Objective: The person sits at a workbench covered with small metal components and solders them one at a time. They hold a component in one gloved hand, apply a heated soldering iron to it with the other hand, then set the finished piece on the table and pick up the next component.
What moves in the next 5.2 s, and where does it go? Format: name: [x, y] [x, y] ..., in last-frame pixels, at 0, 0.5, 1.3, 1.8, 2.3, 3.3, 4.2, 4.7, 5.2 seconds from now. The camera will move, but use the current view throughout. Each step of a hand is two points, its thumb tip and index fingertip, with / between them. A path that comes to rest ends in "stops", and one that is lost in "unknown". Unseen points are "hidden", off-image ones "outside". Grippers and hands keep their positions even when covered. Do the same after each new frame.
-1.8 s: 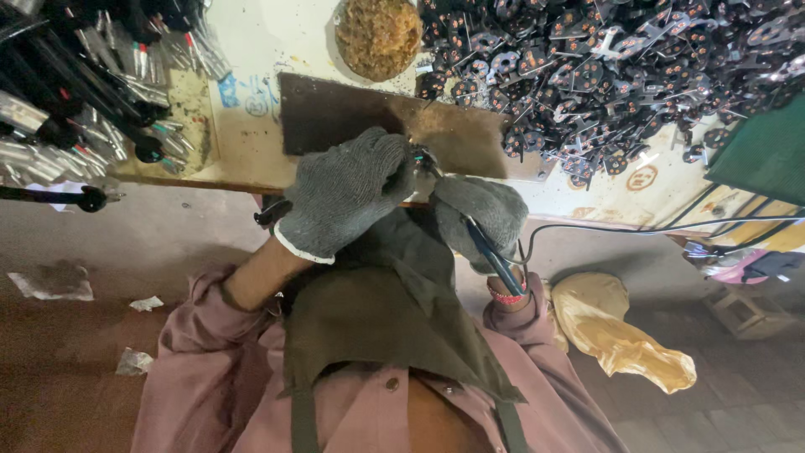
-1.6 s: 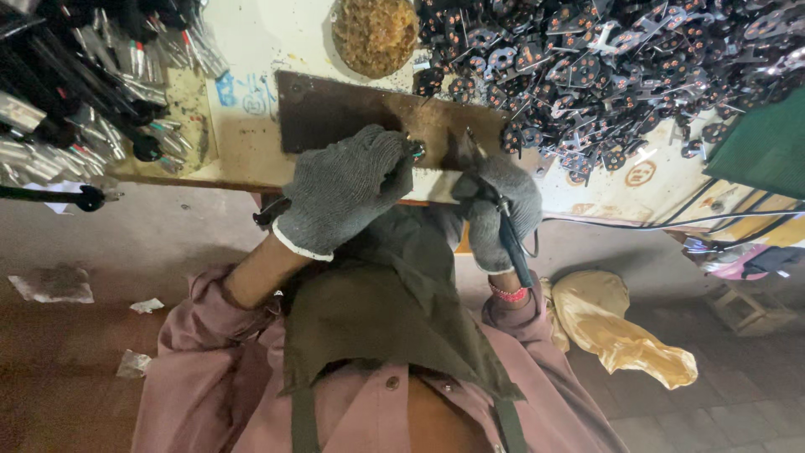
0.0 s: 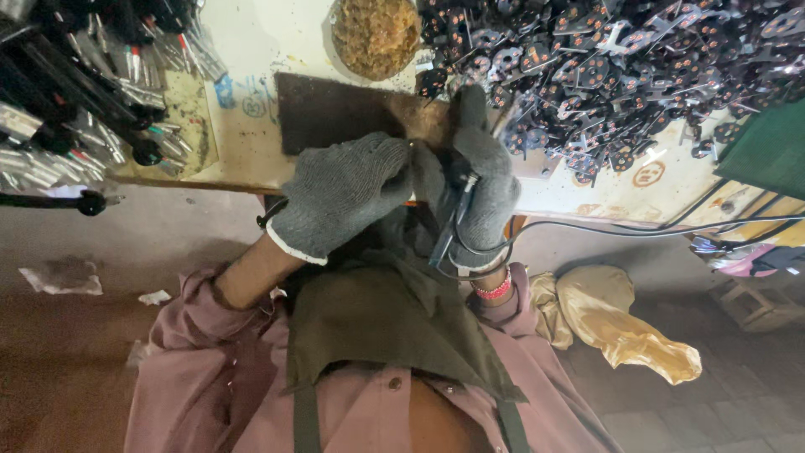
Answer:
blue-handled soldering iron: [463, 201] [491, 227] [479, 220] [482, 222] [495, 229] [482, 219] [453, 201] [460, 203] [453, 199]
black cable with attached round switch plate: [410, 151] [416, 148] [412, 153] [413, 150] [410, 147] [405, 146] [404, 166] [409, 149] [412, 155]
left hand: [410, 179]/[397, 164] [407, 161]/[404, 148] [403, 188]/[408, 162] [400, 186]/[411, 165] [406, 181]/[408, 165] [405, 180]/[404, 175] [389, 197]/[387, 188] [395, 164]/[389, 150] [403, 162]/[399, 152]
right hand: [429, 157]/[468, 140] [449, 183]/[476, 170] [434, 177]/[484, 155] [439, 179]/[486, 160] [442, 185]/[497, 169] [435, 189]/[481, 175] [414, 177]/[435, 151] [450, 169]/[446, 150] [441, 164]/[440, 140]

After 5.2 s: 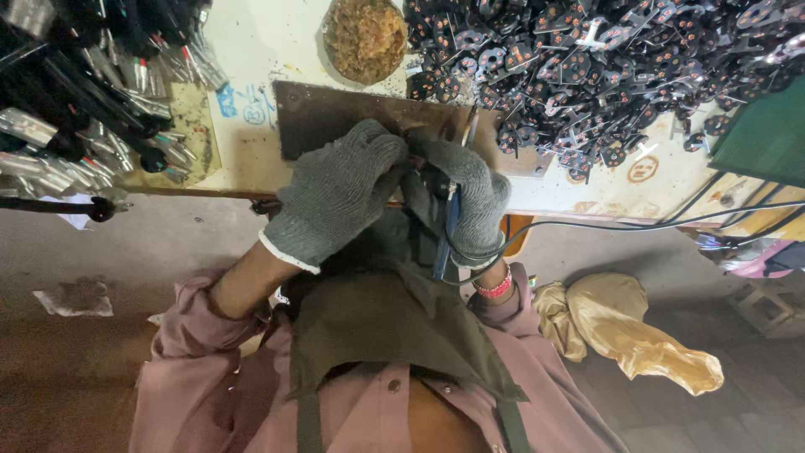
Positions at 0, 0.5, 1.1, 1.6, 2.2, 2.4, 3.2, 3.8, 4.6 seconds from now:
blue-handled soldering iron: [453, 204] [478, 212] [465, 230] [470, 227] [476, 224] [463, 231] [469, 231] [470, 230] [472, 221]
right hand: [439, 171]/[437, 146] [445, 193]/[456, 165] [438, 215]/[446, 196] [443, 214]/[452, 191] [446, 214]/[455, 191] [444, 218]/[452, 196] [444, 216]/[454, 201] [445, 219]/[456, 202] [442, 210]/[451, 192]

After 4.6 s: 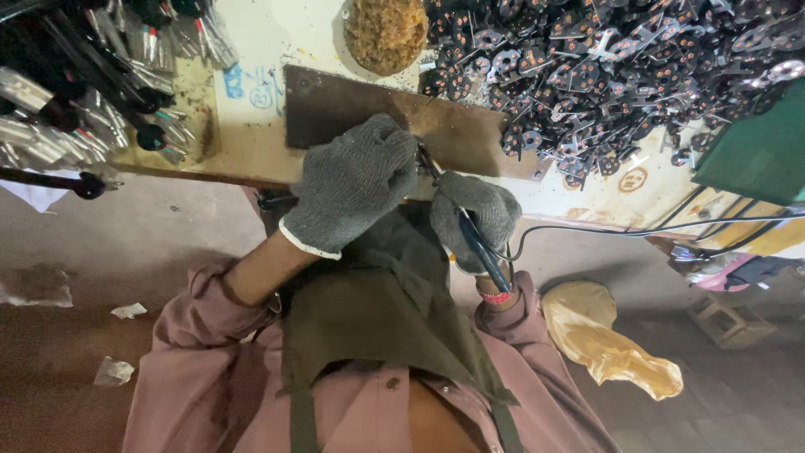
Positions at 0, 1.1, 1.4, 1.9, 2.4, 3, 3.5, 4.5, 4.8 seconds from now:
blue-handled soldering iron: [465, 221] [457, 232] [469, 221] [506, 206] [487, 193] [555, 266] [489, 221] [503, 189] [497, 187]
black cable with attached round switch plate: [418, 147] [415, 150] [418, 148] [377, 131] [380, 131] [386, 144] [416, 163] hidden hidden
left hand: [410, 166]/[405, 154] [408, 168]/[402, 161] [408, 160]/[403, 151] [366, 144]/[360, 136] [369, 140]/[366, 137] [377, 159]/[378, 148] [403, 179]/[400, 165] [419, 154]/[425, 117] [386, 84]/[360, 19]
right hand: [436, 210]/[447, 192] [425, 216]/[439, 199] [447, 210]/[455, 187] [463, 144]/[478, 128] [468, 163]/[472, 142] [513, 219]/[534, 204] [444, 178]/[463, 173] [497, 155]/[516, 153] [483, 160]/[500, 152]

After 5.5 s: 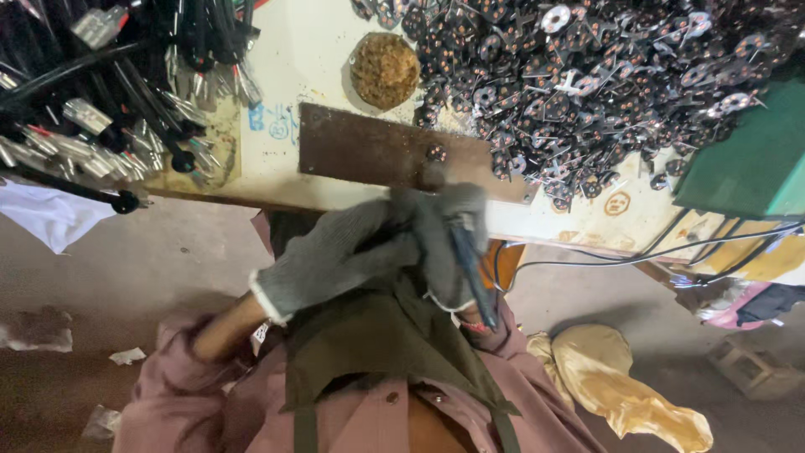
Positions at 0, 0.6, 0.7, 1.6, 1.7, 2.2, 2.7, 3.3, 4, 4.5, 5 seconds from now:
blue-handled soldering iron: [463, 252] [481, 242] [482, 240] [494, 242] [492, 242] [470, 226] [476, 235] [454, 250] [457, 246] [451, 254] [456, 247]
black cable with red and green wires: hidden [405, 213] [405, 210] [421, 220] [422, 217] [360, 140] [395, 181] [401, 175] stops
round black switch plate with metal tab: [435, 155] [435, 155] [435, 155] [435, 155] [435, 155] [430, 164] [404, 169] stops
left hand: [394, 247]/[397, 223] [394, 225]/[397, 207] [392, 216]/[395, 204] [413, 222]/[411, 213] [412, 219]/[409, 213] [365, 139]/[353, 130] [385, 184]/[377, 185] [394, 186]/[388, 182] [395, 183]/[389, 180] [391, 195]/[394, 182] [396, 191]/[391, 187]
right hand: [476, 201]/[462, 208] [427, 211]/[457, 196] [419, 218]/[440, 200] [440, 213]/[473, 199] [444, 208]/[477, 199] [418, 198]/[459, 187] [431, 223]/[447, 192] [429, 236]/[439, 217] stops

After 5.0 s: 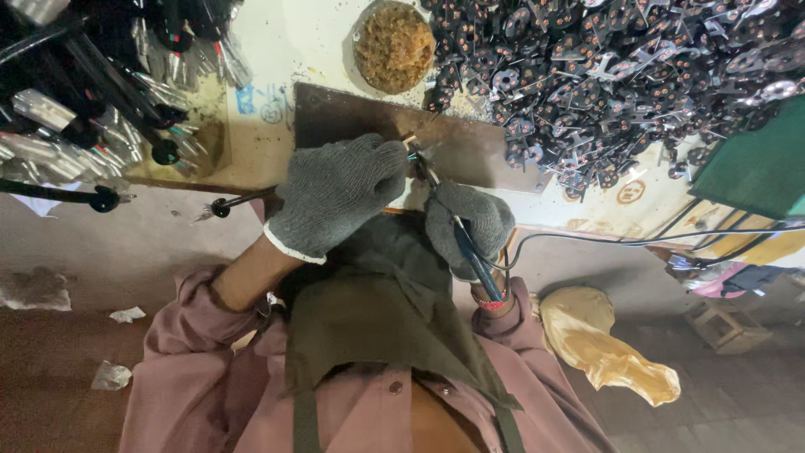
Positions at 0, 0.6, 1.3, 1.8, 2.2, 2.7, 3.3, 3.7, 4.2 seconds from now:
blue-handled soldering iron: [459, 229] [557, 253] [463, 208] [446, 238] [478, 232] [472, 225] [481, 214] [486, 213] [501, 218]
black cable with red and green wires: [407, 157] [403, 157] [410, 164] [404, 159] [413, 172] [410, 169] [412, 164] [419, 166] [300, 51]
round black switch plate with metal tab: [413, 150] [410, 153] [417, 155] [412, 152] [418, 147] [412, 145] [415, 139] [425, 151] outside
left hand: [398, 171]/[393, 167] [393, 165]/[391, 166] [409, 187]/[402, 176] [410, 169]/[394, 163] [411, 168]/[403, 157] [393, 181]/[395, 174] [401, 177]/[396, 169] [407, 185]/[403, 180] [317, 81]/[315, 84]
right hand: [429, 214]/[443, 198] [539, 213]/[528, 202] [449, 180]/[470, 173] [408, 210]/[427, 187] [426, 204]/[471, 185] [420, 193]/[457, 171] [439, 187]/[473, 163] [436, 184]/[477, 163] [455, 191]/[497, 172]

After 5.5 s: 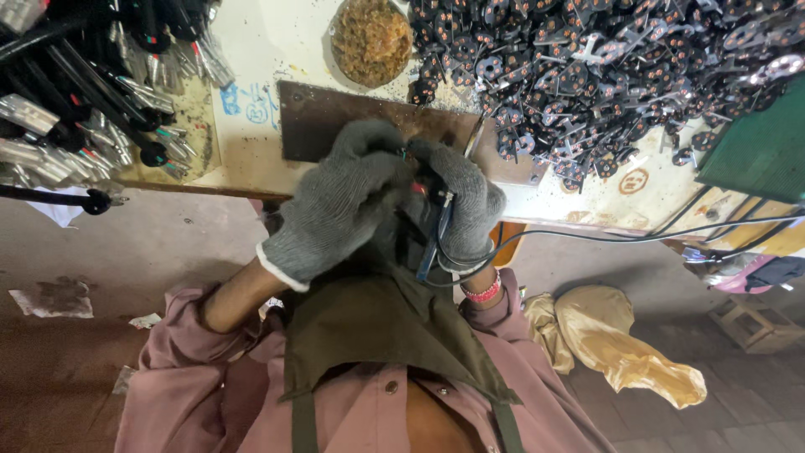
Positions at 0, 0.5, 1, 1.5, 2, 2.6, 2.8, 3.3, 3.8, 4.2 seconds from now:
blue-handled soldering iron: [447, 208] [449, 210] [466, 239] [450, 241] [457, 235] [453, 237] [453, 239] [455, 236] [469, 235] [482, 219]
black cable with red and green wires: [410, 174] [404, 161] [406, 159] [403, 166] [407, 158] [406, 163] [407, 164] [407, 161] [406, 162] [371, 146]
round black switch plate with metal tab: [406, 151] [409, 155] [409, 155] [406, 161] [410, 155] [410, 158] [411, 160] [409, 158] [410, 160] [374, 141]
left hand: [395, 187]/[399, 171] [396, 168]/[390, 154] [396, 168]/[391, 153] [400, 187]/[400, 167] [397, 182]/[401, 158] [399, 182]/[399, 160] [398, 185]/[399, 163] [398, 185]/[396, 164] [398, 184]/[396, 164] [358, 152]/[349, 151]
right hand: [430, 185]/[441, 165] [403, 180]/[435, 153] [436, 222]/[443, 201] [419, 225]/[434, 208] [424, 215]/[438, 200] [421, 221]/[434, 203] [424, 221]/[435, 203] [430, 216]/[438, 199] [455, 213]/[458, 198] [452, 162]/[458, 148]

